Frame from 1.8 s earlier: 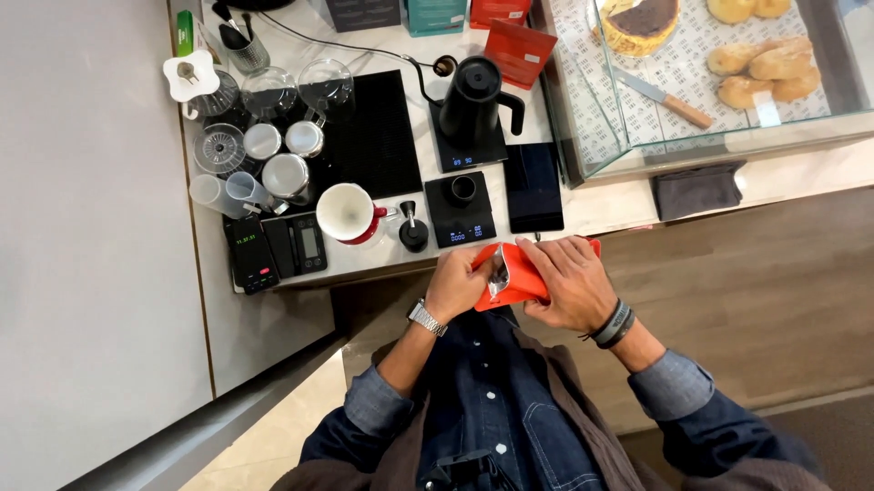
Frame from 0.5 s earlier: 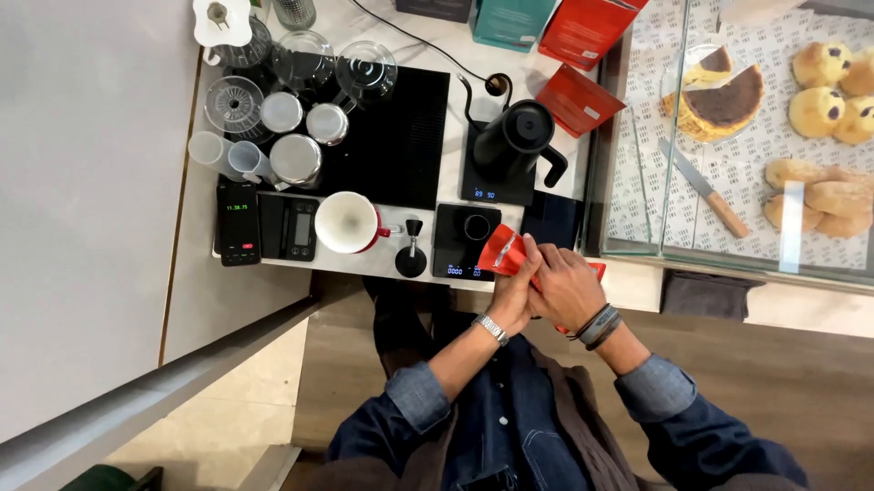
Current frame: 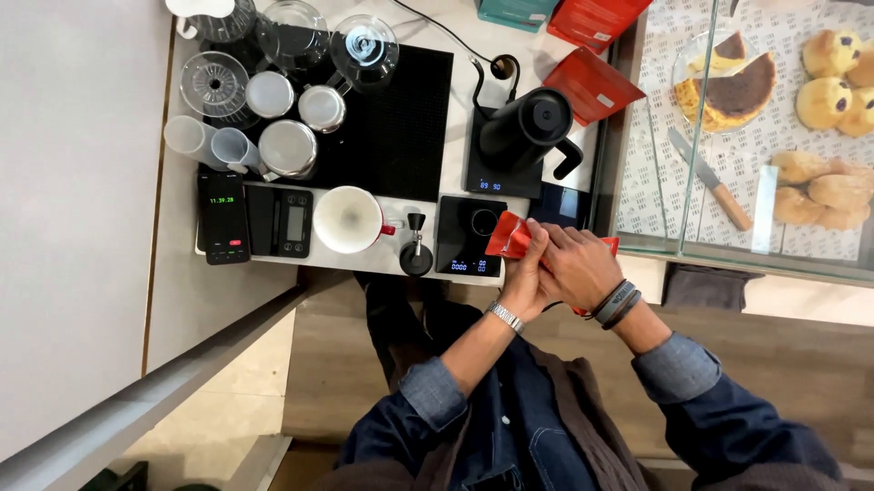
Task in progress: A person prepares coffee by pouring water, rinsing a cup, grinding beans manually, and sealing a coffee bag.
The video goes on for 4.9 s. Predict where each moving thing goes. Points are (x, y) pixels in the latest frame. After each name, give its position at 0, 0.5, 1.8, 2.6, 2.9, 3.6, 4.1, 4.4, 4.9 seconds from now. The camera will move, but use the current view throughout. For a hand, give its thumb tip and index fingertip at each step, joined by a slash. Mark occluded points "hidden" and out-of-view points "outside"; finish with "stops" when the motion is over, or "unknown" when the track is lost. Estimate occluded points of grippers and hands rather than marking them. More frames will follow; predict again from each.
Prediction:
red coffee bag: (522, 240) (517, 229) (519, 224) stops
left hand: (549, 231)/(538, 224) (543, 218)/(535, 215) (529, 204)/(543, 202) (526, 201)/(546, 201) (524, 200)/(545, 199) (517, 193)/(546, 195) stops
right hand: (532, 265)/(538, 243) (529, 259)/(535, 239) (527, 253)/(534, 225) (526, 251)/(533, 219) (526, 252)/(530, 217) (527, 249)/(526, 217) (526, 248)/(523, 215) (528, 247)/(522, 212) (530, 245)/(528, 216)

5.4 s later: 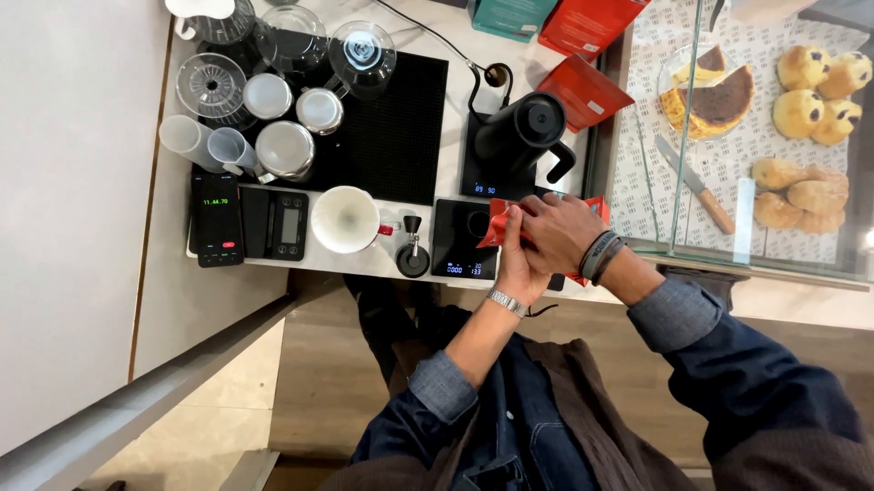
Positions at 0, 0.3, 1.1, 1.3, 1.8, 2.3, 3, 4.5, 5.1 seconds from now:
red coffee bag: (516, 225) (516, 225) (516, 228) (517, 230) (521, 226) (519, 227) (524, 235) (604, 312) (596, 317)
left hand: (515, 198)/(543, 200) (514, 200)/(544, 202) (509, 201)/(542, 206) (509, 204)/(543, 208) (502, 200)/(536, 203) (508, 201)/(544, 204) (535, 215)/(539, 212) (623, 362)/(605, 299) (611, 365)/(593, 289)
right hand: (526, 251)/(523, 224) (526, 250)/(524, 227) (525, 251)/(520, 231) (527, 252)/(520, 231) (523, 248)/(518, 223) (527, 251)/(526, 228) (527, 258)/(528, 232) (594, 365)/(641, 302) (543, 356)/(639, 312)

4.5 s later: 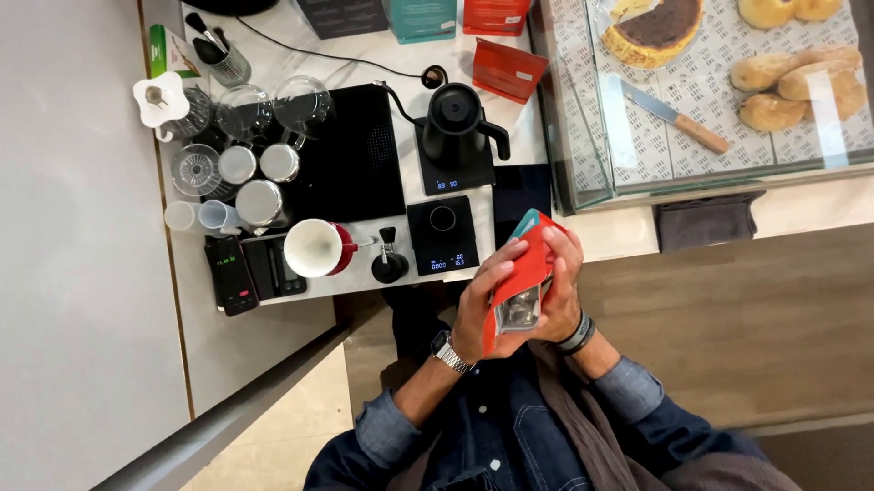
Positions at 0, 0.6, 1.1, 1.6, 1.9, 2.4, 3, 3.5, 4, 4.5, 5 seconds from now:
red coffee bag: (523, 276) (523, 282) (525, 282) (523, 278) (529, 306) (567, 344) (609, 391) (864, 468) outside outside outside
left hand: (555, 318)/(515, 264) (546, 324)/(503, 257) (543, 325)/(505, 261) (535, 318)/(512, 261) (530, 317)/(532, 294) (550, 351)/(548, 337) (603, 416)/(594, 411) outside outside outside outside
right hand: (530, 327)/(553, 258) (492, 329)/(562, 267) (516, 318)/(559, 281) (490, 312)/(555, 277) (530, 315)/(560, 263) (575, 343)/(589, 335) (625, 391)/(624, 386) outside outside outside outside

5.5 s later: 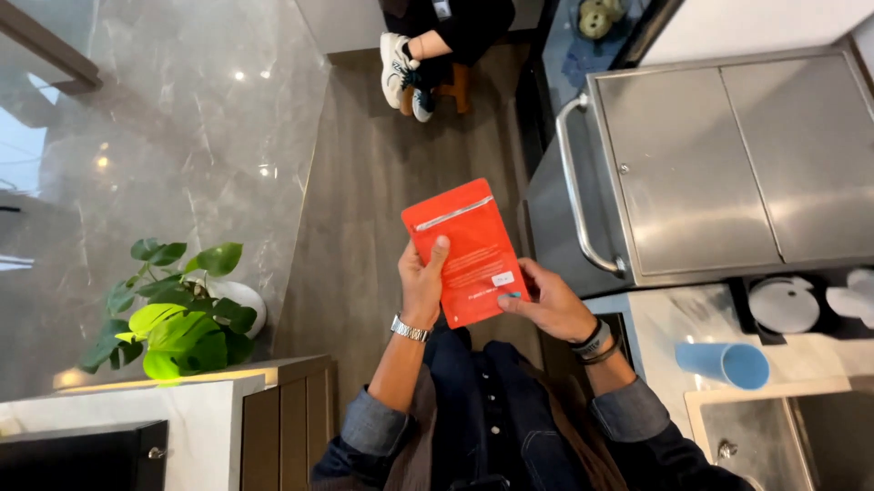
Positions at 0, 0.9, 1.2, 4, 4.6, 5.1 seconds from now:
red coffee bag: (464, 252) (346, 436) outside hidden hidden hidden
left hand: (451, 233)/(450, 234) (374, 430)/(369, 429) outside/(367, 489) (431, 296)/(431, 313) (527, 472)/(534, 473) outside
right hand: (493, 299)/(496, 268) (375, 393)/(383, 388) (367, 456)/(361, 439) unknown

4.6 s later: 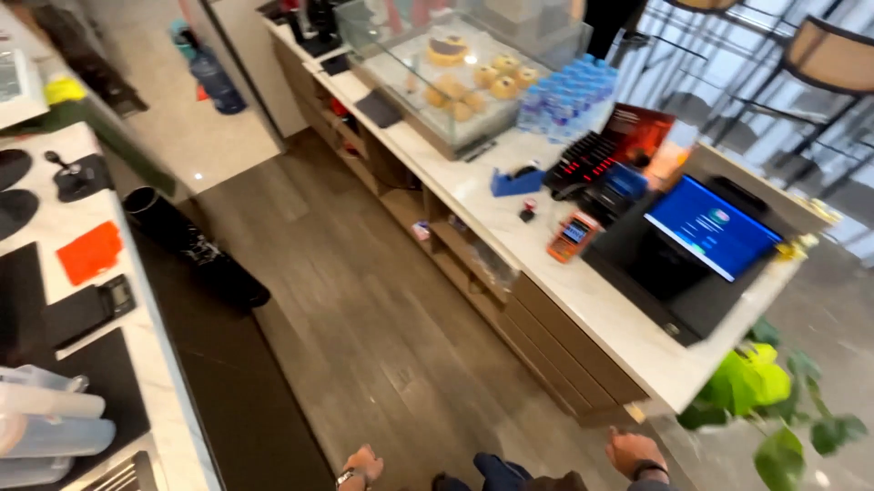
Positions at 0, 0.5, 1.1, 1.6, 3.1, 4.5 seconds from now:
left hand: (384, 453)/(376, 453) (349, 336)/(339, 342) (269, 227)/(263, 234) (299, 56)/(299, 52) (316, 28)/(333, 14) (321, 19)/(331, 4)
right hand: (606, 444)/(610, 433) (405, 271)/(409, 273) (329, 152)/(332, 155) (326, 50)/(328, 48) (347, 52)/(347, 48) (346, 53)/(348, 57)

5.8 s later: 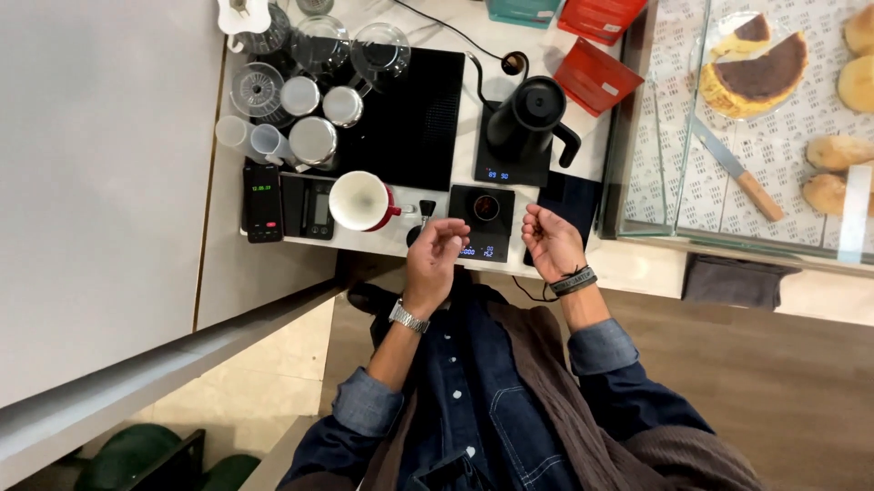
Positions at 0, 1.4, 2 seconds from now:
left hand: (455, 238)/(460, 223) outside outside
right hand: (542, 211)/(529, 207) outside (204, 443)/(223, 438)

